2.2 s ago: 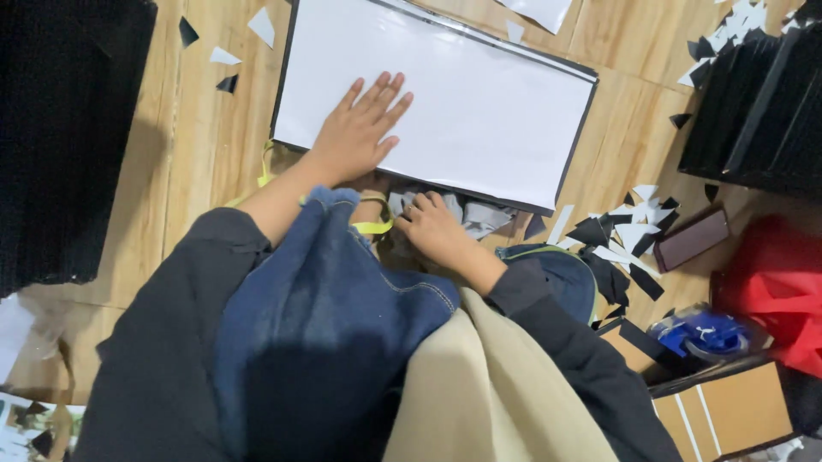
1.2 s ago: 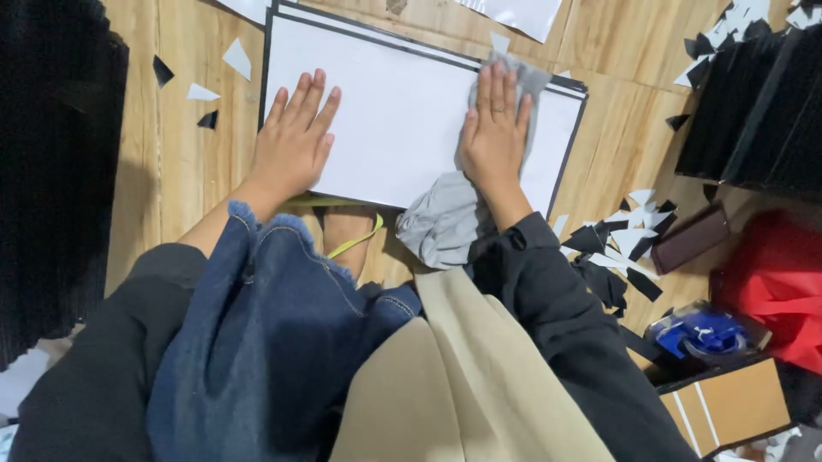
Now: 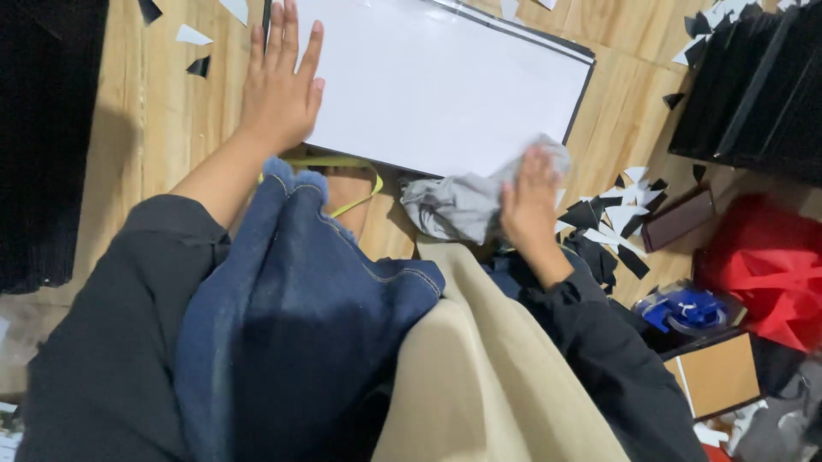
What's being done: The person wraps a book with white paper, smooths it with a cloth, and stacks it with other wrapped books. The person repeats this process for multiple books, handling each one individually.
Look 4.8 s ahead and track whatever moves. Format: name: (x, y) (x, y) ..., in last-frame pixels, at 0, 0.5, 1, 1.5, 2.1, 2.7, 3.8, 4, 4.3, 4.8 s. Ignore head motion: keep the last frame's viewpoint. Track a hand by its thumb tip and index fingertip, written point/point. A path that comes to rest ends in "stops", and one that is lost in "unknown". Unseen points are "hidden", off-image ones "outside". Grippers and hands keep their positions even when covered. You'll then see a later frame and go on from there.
grey cloth: (482, 199) (474, 162) (460, 180) (462, 142) (436, 171) (428, 132) (402, 146) (446, 186) (431, 217) (431, 217)
left hand: (325, 76)/(321, 19) (326, 77)/(322, 20) (327, 76)/(322, 21) (324, 74)/(319, 19) (323, 75)/(317, 21) (323, 76)/(317, 19) (240, 73)/(249, 55) (242, 70)/(247, 50) (239, 70)/(246, 57) (398, 163)/(420, 104)
right hand: (503, 183)/(522, 148) (466, 60)/(482, 22) (427, 183)/(438, 143) (378, 138)/(395, 90) (355, 186)/(361, 139) (333, 146)/(352, 86) (338, 144)/(328, 102) (443, 161)/(457, 123) (515, 180)/(553, 159) (475, 178)/(484, 135)

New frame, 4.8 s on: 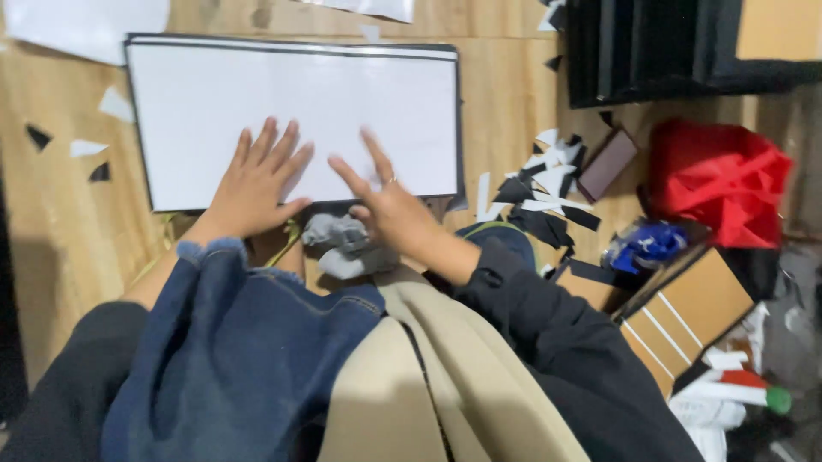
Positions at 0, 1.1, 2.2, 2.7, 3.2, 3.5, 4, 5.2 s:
black-edged cardboard book cover: (778, 28) (784, 46) hidden hidden (297, 92) (293, 125) (314, 135) (321, 130)
left hand: (306, 202)/(306, 143) (310, 211)/(313, 153) (308, 208)/(312, 156) (299, 168)/(296, 123) (196, 149)/(186, 122) (152, 162)/(150, 138) (170, 173)/(141, 138) unknown
right hand: (375, 191)/(357, 151) (725, 76)/(772, 50) unknown

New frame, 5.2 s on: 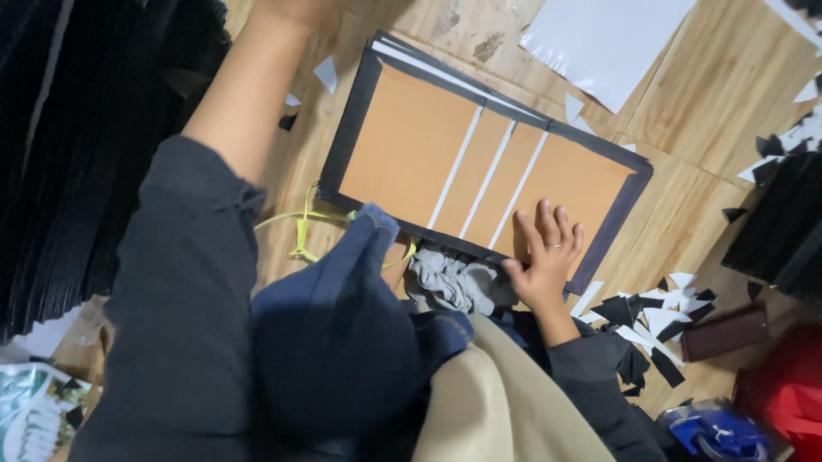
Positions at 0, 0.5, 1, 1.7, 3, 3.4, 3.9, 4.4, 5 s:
glossy white paper sheet: hidden (500, 109) (541, 123) (484, 177) (487, 168) (494, 170) (486, 168) stops
right hand: (501, 263)/(519, 214) (589, 111)/(639, 106) (773, 230)/(800, 197) (624, 237)/(627, 213) (622, 227)/(625, 201) (631, 232)/(635, 208) (622, 221)/(622, 197) (619, 220)/(628, 193) (623, 214)/(631, 191)

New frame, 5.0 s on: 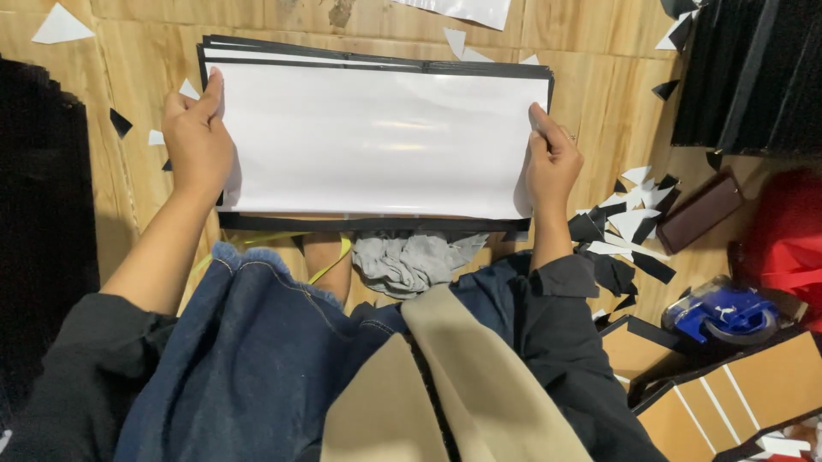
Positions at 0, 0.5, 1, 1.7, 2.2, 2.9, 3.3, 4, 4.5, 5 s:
grey cloth: (411, 261) (411, 261) (411, 261) (411, 261) (411, 261) (412, 257) (358, 227) (458, 180) (443, 224) (435, 207)
left hand: (210, 112)/(215, 72) (213, 108)/(215, 72) (389, 136)/(401, 94) (393, 142)/(402, 94) (371, 202)/(384, 164) (329, 188)/(320, 138) (321, 182)/(313, 135) (311, 176)/(306, 130) (341, 195)/(329, 141) (342, 201)/(338, 149)
right hand: (539, 137)/(537, 110) (538, 137)/(535, 109) (523, 130)/(530, 110) (389, 221)/(374, 216) (404, 277)/(392, 224) (383, 288)/(388, 278) (367, 174)/(394, 127) (467, 112)/(474, 72) (407, 224)/(403, 186) (416, 173)/(403, 141)

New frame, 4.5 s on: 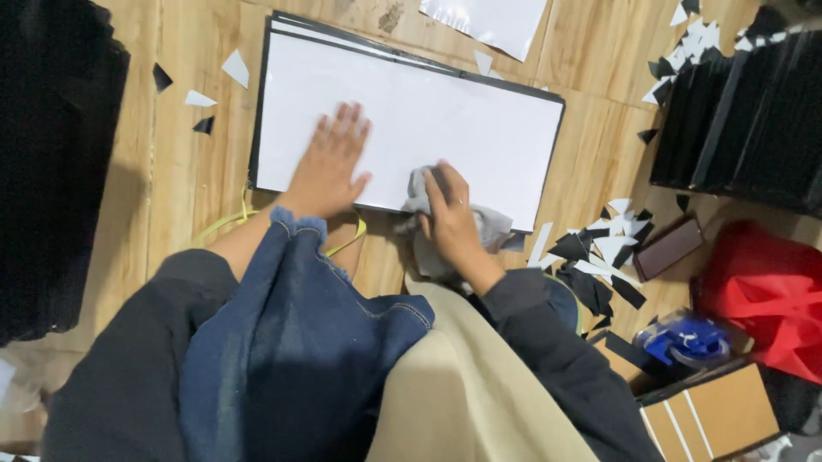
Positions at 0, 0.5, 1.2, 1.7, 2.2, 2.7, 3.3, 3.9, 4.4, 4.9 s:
grey cloth: (452, 221) (449, 200) (412, 214) (367, 210) (381, 149) (452, 194) (403, 247) stops
black-edged cardboard book cover: hidden hidden hidden hidden hidden hidden outside outside outside (626, 105)
left hand: (370, 174)/(371, 121) (371, 179)/(377, 129) (329, 138)/(303, 89) (268, 122)/(256, 86) (277, 133)/(276, 93) (287, 136)/(280, 90) (335, 111)/(295, 56) (341, 116)/(300, 57) (337, 115)/(303, 58) (338, 119)/(336, 76)
right hand: (422, 214)/(427, 174) (441, 164)/(437, 131) (368, 199)/(353, 177) (302, 202)/(292, 161) (360, 70)/(372, 27) (486, 144)/(496, 119) (767, 132)/outside outside outside (719, 290)/outside

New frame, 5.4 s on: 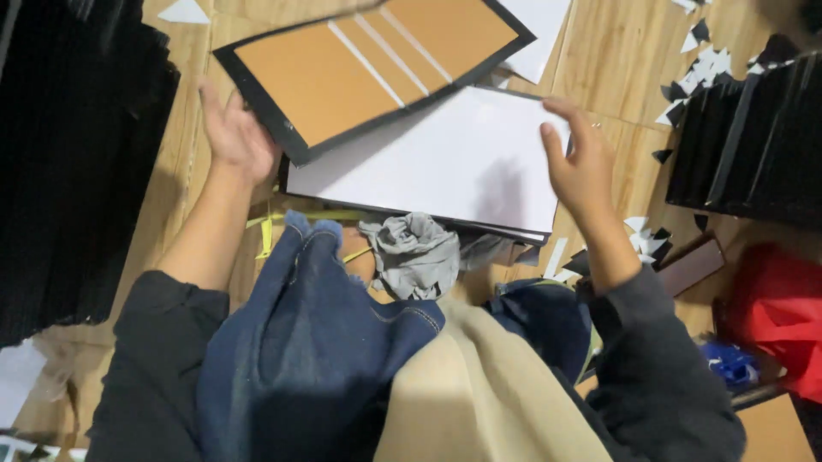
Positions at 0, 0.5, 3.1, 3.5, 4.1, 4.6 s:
black-edged cardboard book cover: (375, 62) (382, 78) (441, 156) stops
glossy white paper sheet: hidden hidden outside (562, 60) (486, 144) (502, 150)
left hand: (200, 84)/(260, 68) (269, 105)/(260, 67) outside (477, 45)/(511, 28) (486, 87)/(425, 84) (444, 76)/(424, 82)
right hand: (547, 125)/(546, 108) (582, 123)/(587, 109) (541, 60)/(583, 22) (623, 30)/outside (551, 102)/(589, 76) (574, 109)/(602, 63)

